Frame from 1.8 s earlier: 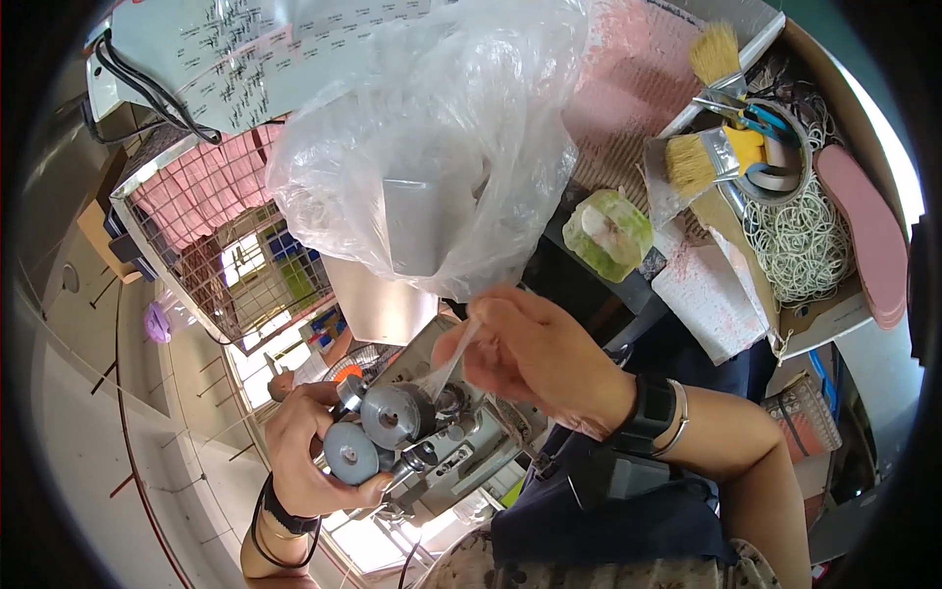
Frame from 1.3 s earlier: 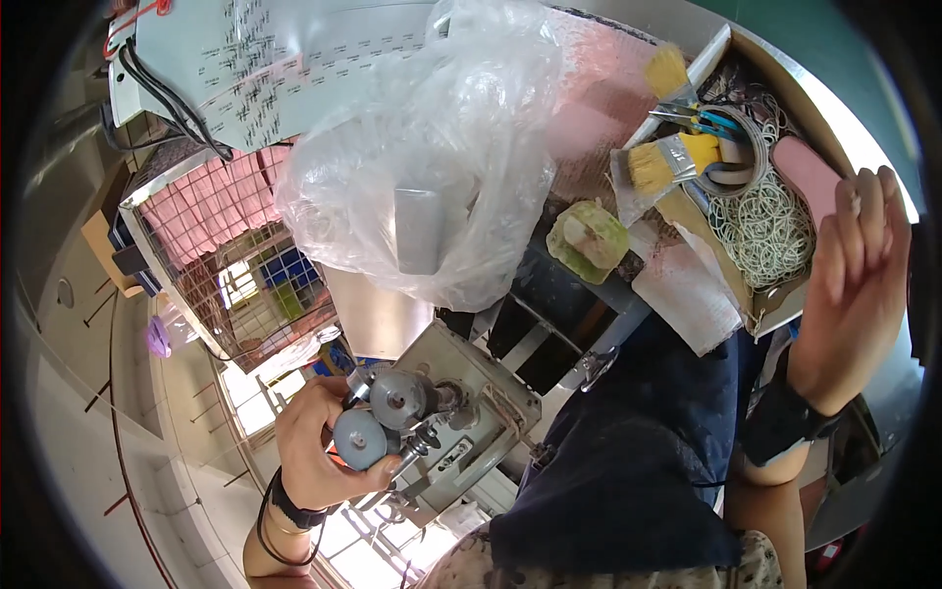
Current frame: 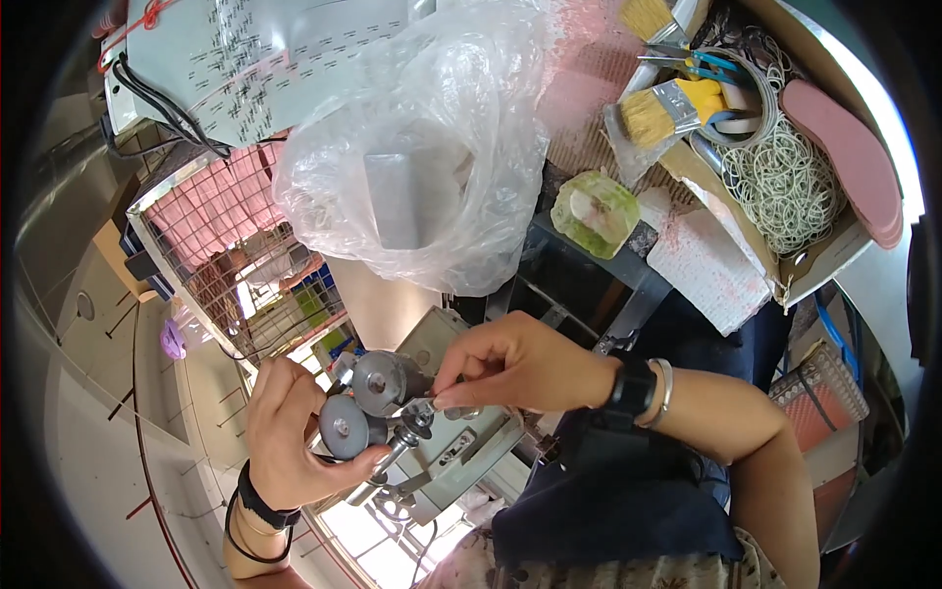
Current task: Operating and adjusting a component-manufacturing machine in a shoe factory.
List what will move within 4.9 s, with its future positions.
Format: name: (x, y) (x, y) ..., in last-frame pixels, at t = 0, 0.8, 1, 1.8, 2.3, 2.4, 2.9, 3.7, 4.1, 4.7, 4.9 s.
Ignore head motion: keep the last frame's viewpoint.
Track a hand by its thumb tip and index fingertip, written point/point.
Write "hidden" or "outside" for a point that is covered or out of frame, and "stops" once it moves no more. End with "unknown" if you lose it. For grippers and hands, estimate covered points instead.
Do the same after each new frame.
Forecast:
smooth blue-grey machine wheel: (343, 427) (338, 427) (338, 429) (340, 432) (341, 434) (341, 433) (345, 430) (381, 405) (373, 400) (367, 416) (365, 419)
left hand: (378, 444)/(318, 416) (366, 454)/(320, 401) (352, 469)/(326, 403) (377, 456)/(323, 410) (377, 460)/(329, 408) (376, 461)/(331, 407) (386, 453)/(324, 404) (418, 449)/(375, 379) (407, 441)/(368, 389) (402, 441)/(356, 384) (398, 444)/(354, 385)
right hand: (446, 401)/(446, 396) (477, 347)/(487, 373) (458, 348)/(466, 367) (440, 384)/(441, 370) (459, 379)/(457, 360) (459, 361)/(454, 345) (416, 384)/(423, 390) (475, 314)/(468, 315) (471, 263)/(471, 274) (446, 339)/(460, 319) (405, 297)/(427, 315)

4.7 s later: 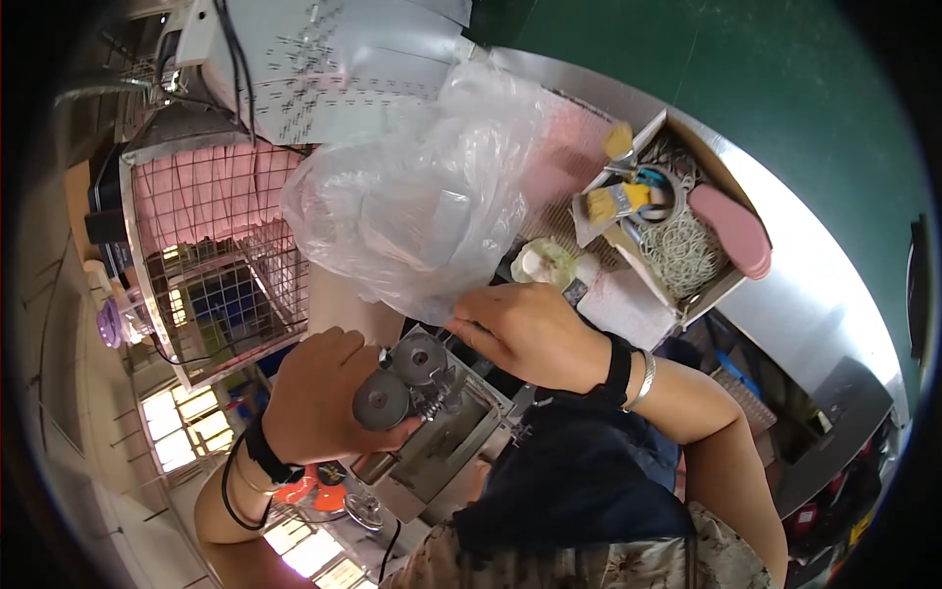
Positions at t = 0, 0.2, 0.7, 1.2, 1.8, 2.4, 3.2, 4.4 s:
smooth blue-grey machine wheel: (380, 401) (374, 406) (360, 425) (354, 430) (347, 434) stops
knurled metal roller: (419, 359) (419, 359) (419, 359) (415, 370) (388, 397) (389, 402) (378, 415) (382, 420)
left hand: (409, 426)/(375, 369) (402, 430)/(369, 373) (391, 446)/(352, 389) (388, 452)/(336, 402) (393, 453)/(325, 410) (397, 456)/(324, 417) (408, 470)/(324, 409) (404, 467)/(325, 416)
right hand: (460, 334)/(471, 320) (447, 293)/(452, 312) (613, 203)/(595, 220) (460, 371)/(459, 357) (455, 392)/(442, 373) (460, 380)/(456, 365) (523, 343)/(515, 317) (495, 454)/(444, 408)

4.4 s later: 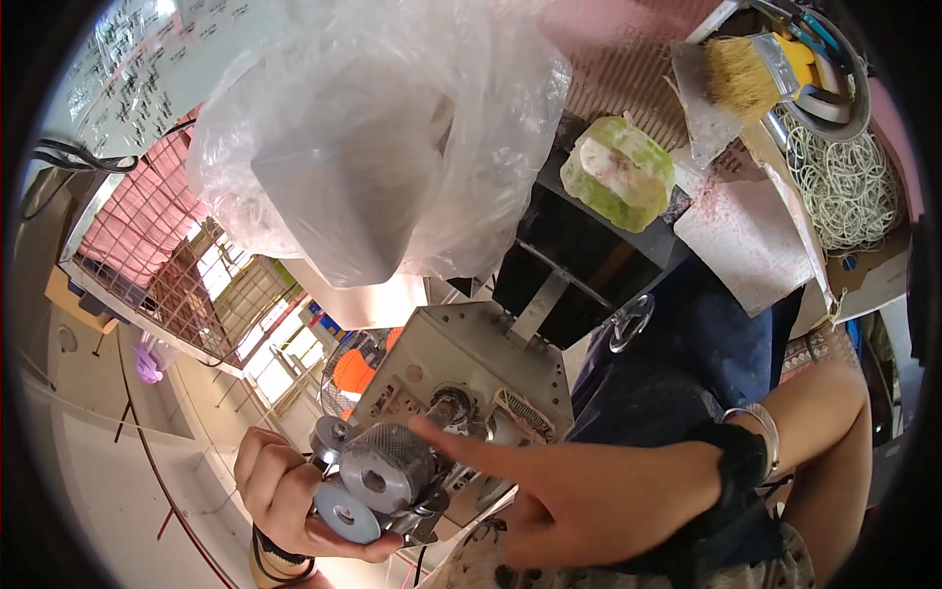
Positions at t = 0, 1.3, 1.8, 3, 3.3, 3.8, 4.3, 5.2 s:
left hand: (413, 532)/(313, 489) (413, 536)/(315, 479) (415, 542)/(313, 480) (409, 528)/(312, 479) (407, 526)/(314, 478) (408, 526)/(316, 476) (389, 528)/(315, 473) (403, 539)/(328, 475)
right hand: (521, 536)/(468, 435) (479, 436)/(442, 411) (494, 509)/(440, 411) (482, 533)/(460, 409) (496, 499)/(459, 414) (497, 510)/(438, 402) (507, 490)/(462, 413) (508, 476)/(482, 416)

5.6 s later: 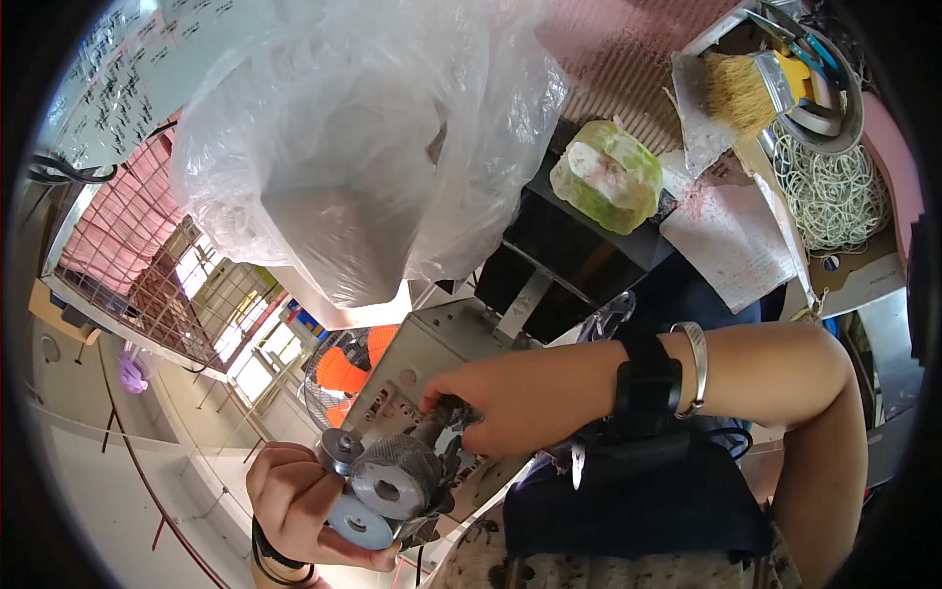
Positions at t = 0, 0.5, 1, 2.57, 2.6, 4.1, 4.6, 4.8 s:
knurled metal roller: (395, 479) (398, 481) (397, 485) (407, 483) (406, 482) (412, 484) (420, 482) (422, 482)
left hand: (412, 539)/(339, 483) (413, 552)/(333, 491) (418, 563)/(331, 491) (416, 554)/(338, 488) (417, 556)/(337, 489) stops
right hand: (475, 436)/(425, 397) (497, 465)/(448, 400) (487, 411)/(470, 402) (506, 425)/(481, 415) (503, 429)/(478, 418) (522, 405)/(499, 395) (552, 371)/(482, 393) (521, 336)/(436, 364)

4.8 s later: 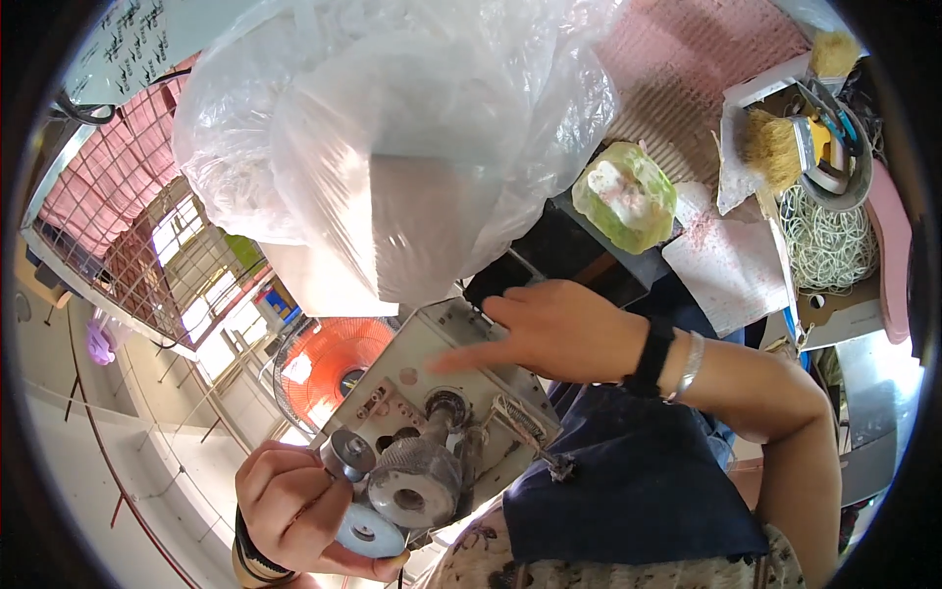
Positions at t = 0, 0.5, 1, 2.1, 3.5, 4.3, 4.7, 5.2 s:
smooth blue-grey machine wheel: (367, 533) (365, 527) (359, 522) (350, 515) (357, 522) (362, 525) (369, 522) (368, 515)
knurled metal roller: (414, 484) (411, 474) (398, 465) (393, 467) (400, 471) (408, 482) (419, 473) (413, 486)
left hand: (420, 562)/(339, 489) (417, 560)/(338, 487) (408, 542)/(337, 490) (402, 525)/(328, 480) (409, 534)/(328, 483) (420, 547)/(333, 492) (427, 535)/(339, 487) (421, 521)/(345, 476)
right hand: (520, 342)/(437, 364) (524, 331)/(434, 355) (523, 350)/(449, 340) (508, 479)/(450, 432) (490, 469)/(473, 448) (469, 428)/(467, 417) (465, 420)/(460, 417) (478, 499)/(361, 462)

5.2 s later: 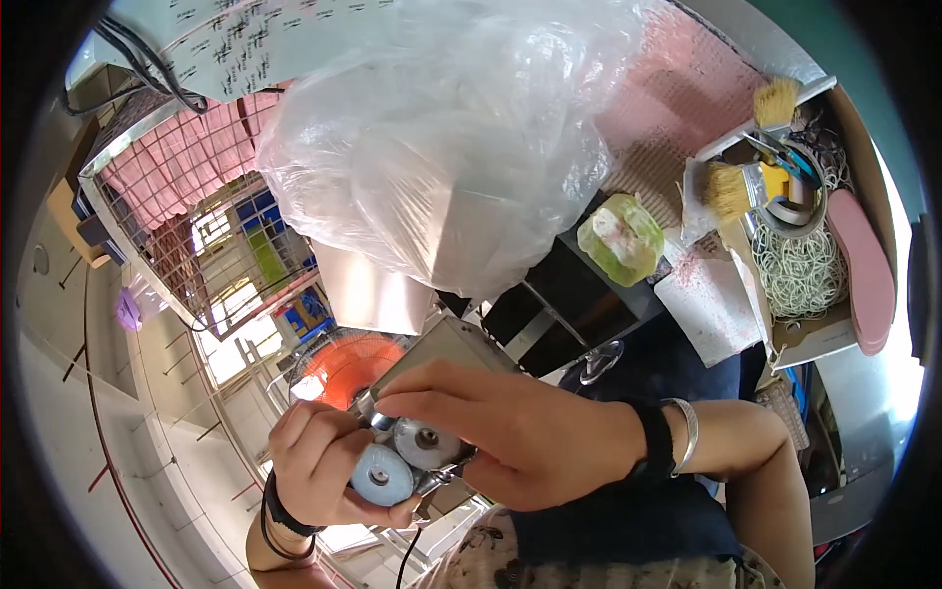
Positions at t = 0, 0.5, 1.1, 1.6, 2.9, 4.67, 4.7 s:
smooth blue-grey machine wheel: (380, 476) (370, 472) (360, 471) (361, 474) (356, 458) (342, 460) (343, 461)
left hand: (425, 491)/(368, 436) (414, 485)/(357, 437) (410, 488)/(345, 434) (413, 494)/(342, 433) (384, 480)/(344, 431) (396, 492)/(321, 426) (396, 493)/(320, 426)
right hand: (478, 462)/(392, 407) (532, 472)/(454, 407) (494, 423)/(470, 394) (499, 451)/(462, 398) (521, 421)/(486, 405) (486, 428)/(459, 415) (486, 427)/(460, 415)

